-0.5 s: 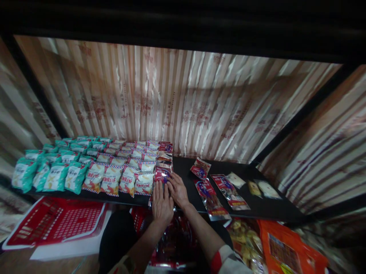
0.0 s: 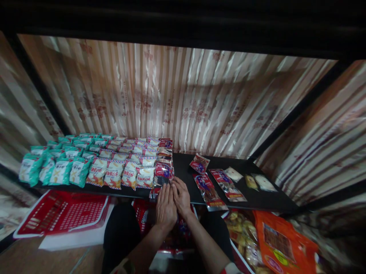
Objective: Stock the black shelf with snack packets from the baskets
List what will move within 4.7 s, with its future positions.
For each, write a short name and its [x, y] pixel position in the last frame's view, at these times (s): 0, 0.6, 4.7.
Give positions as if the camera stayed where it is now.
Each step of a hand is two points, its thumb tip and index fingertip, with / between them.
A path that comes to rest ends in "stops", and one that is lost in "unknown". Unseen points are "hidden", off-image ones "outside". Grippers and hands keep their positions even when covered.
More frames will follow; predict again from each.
left hand: [171, 202]/[172, 188] [177, 231]/[181, 221] [172, 235]/[177, 229]
right hand: [174, 186]/[170, 181] [180, 217]/[176, 213] [178, 231]/[178, 227]

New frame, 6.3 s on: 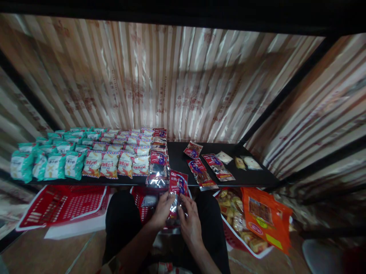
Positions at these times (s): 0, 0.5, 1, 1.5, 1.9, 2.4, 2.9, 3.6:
red and silver foil snack packet: [177, 195] [173, 180] [171, 170] [169, 159] [165, 150] [162, 146] [161, 144] [161, 141]
left hand: [175, 194]/[178, 194] [171, 178]/[172, 180] [171, 165]/[170, 167] [167, 157]/[164, 154] [164, 156]/[165, 150] [164, 151]/[164, 146] [164, 149]/[163, 146] [166, 146]/[163, 141]
right hand: [180, 206]/[180, 195] [181, 186]/[183, 179] [177, 171]/[179, 168] [174, 158]/[175, 155] [170, 151]/[172, 148] [168, 148]/[169, 145] stops

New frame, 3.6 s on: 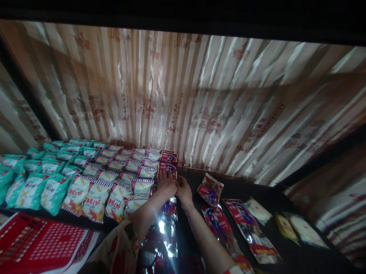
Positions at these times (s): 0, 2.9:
right hand: [176, 181]/[177, 177] [178, 161]/[176, 163]

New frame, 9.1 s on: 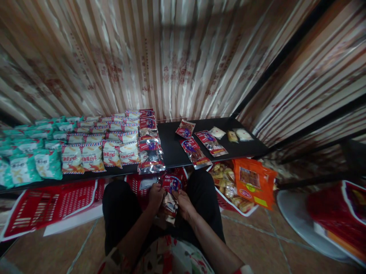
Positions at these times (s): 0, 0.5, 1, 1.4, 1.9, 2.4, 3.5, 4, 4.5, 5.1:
red and silver foil snack packet: [170, 199] [175, 202] [179, 200] [182, 197] [181, 185] [175, 179] [159, 152] [156, 147] [153, 141] [150, 136]
left hand: [163, 189]/[162, 188] [168, 189]/[171, 189] [172, 188]/[176, 187] [174, 185]/[178, 185] [172, 178]/[173, 176] [168, 169]/[167, 169] [156, 154]/[157, 150] [156, 152]/[156, 147] [155, 149]/[153, 142] [155, 144]/[152, 137]
right hand: [170, 190]/[172, 189] [178, 193]/[177, 191] [181, 192]/[180, 190] [184, 189]/[182, 187] [183, 177]/[181, 178] [177, 168]/[177, 171] [162, 151]/[163, 150] [160, 145]/[160, 145] [157, 141]/[158, 141] [154, 137]/[155, 136]

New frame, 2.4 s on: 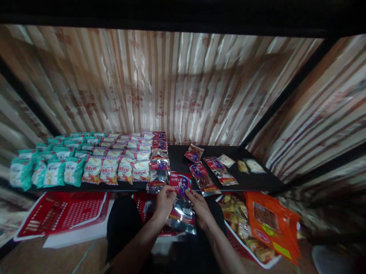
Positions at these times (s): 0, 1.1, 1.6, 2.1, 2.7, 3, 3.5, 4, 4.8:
red and silver foil snack packet: [181, 202] [168, 173] [165, 168] [163, 162] [161, 157] [161, 155] stops
left hand: [176, 191]/[175, 191] [165, 175]/[167, 171] [165, 173]/[166, 167] [165, 169]/[163, 163] [164, 165]/[162, 158] [164, 159]/[161, 154] [163, 155]/[160, 151] stops
right hand: [184, 190]/[184, 194] [172, 172]/[172, 172] [169, 167]/[169, 167] [167, 162]/[167, 162] [165, 158]/[165, 157] [164, 156]/[165, 155] [165, 155]/[165, 154] [166, 156]/[167, 151] [167, 157]/[166, 153]

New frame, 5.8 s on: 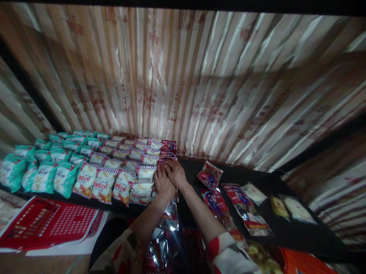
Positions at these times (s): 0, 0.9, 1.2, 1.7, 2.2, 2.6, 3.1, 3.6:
left hand: [173, 177]/[167, 166] [174, 182]/[170, 171] [175, 182]/[171, 171] [174, 181]/[171, 172] [175, 181]/[172, 171] [176, 181]/[172, 169] [177, 182]/[173, 169] [180, 192]/[177, 176]
right hand: [166, 166]/[163, 163] [160, 164]/[160, 160] [160, 165]/[160, 158] [158, 164]/[160, 157] [159, 163]/[161, 156] [161, 161]/[162, 156] [165, 163]/[165, 159] [171, 169]/[168, 167]

